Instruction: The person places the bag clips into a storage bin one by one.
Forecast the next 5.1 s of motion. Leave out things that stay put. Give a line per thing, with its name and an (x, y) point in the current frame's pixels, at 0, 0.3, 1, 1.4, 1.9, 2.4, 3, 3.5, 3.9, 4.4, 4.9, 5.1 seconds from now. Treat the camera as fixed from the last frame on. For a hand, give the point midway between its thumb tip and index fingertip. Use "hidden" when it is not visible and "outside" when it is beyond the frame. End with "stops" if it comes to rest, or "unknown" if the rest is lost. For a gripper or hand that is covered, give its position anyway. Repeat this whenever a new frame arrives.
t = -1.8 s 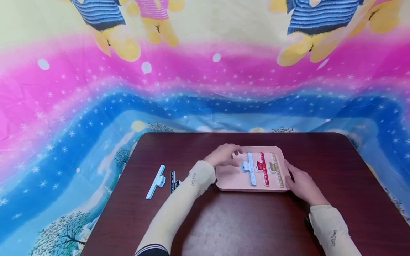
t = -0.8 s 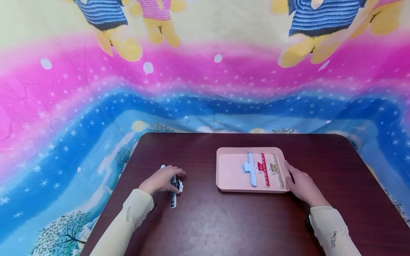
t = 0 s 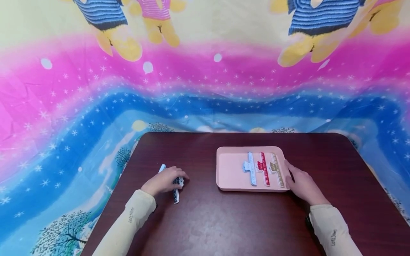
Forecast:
black piano-key bag clip: (177, 187) (184, 184) (187, 173) (186, 169) (190, 164) (201, 159) (220, 157) (230, 158) (234, 159) (236, 163) (237, 165) (239, 165)
left hand: (187, 184) (189, 180) (189, 172) (187, 164) (191, 167) (200, 159) (220, 157) (231, 158) (234, 158) (236, 161) (238, 164) (240, 164)

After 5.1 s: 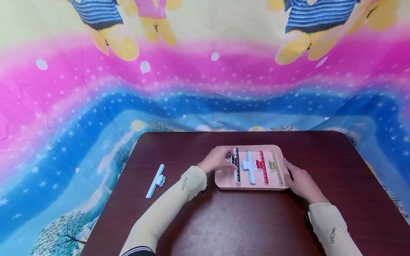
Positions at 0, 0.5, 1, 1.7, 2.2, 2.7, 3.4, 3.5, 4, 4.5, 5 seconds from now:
light blue bag clip: (156, 181) (156, 181) (156, 181) (156, 181) (158, 178) (161, 175) (171, 168) (173, 165) (175, 158) (178, 160) (187, 159)
left hand: (238, 163) (232, 162) (223, 158) (174, 170) (166, 176) (166, 173) (172, 163) (173, 163) (175, 160) (179, 163) (187, 160)

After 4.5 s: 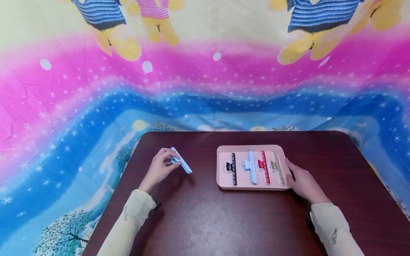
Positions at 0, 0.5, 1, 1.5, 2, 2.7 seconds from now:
light blue bag clip: (180, 160) (189, 159) (205, 159) (222, 161) (231, 162) (238, 165)
left hand: (181, 162) (189, 160) (205, 158) (223, 160) (231, 160) (238, 162)

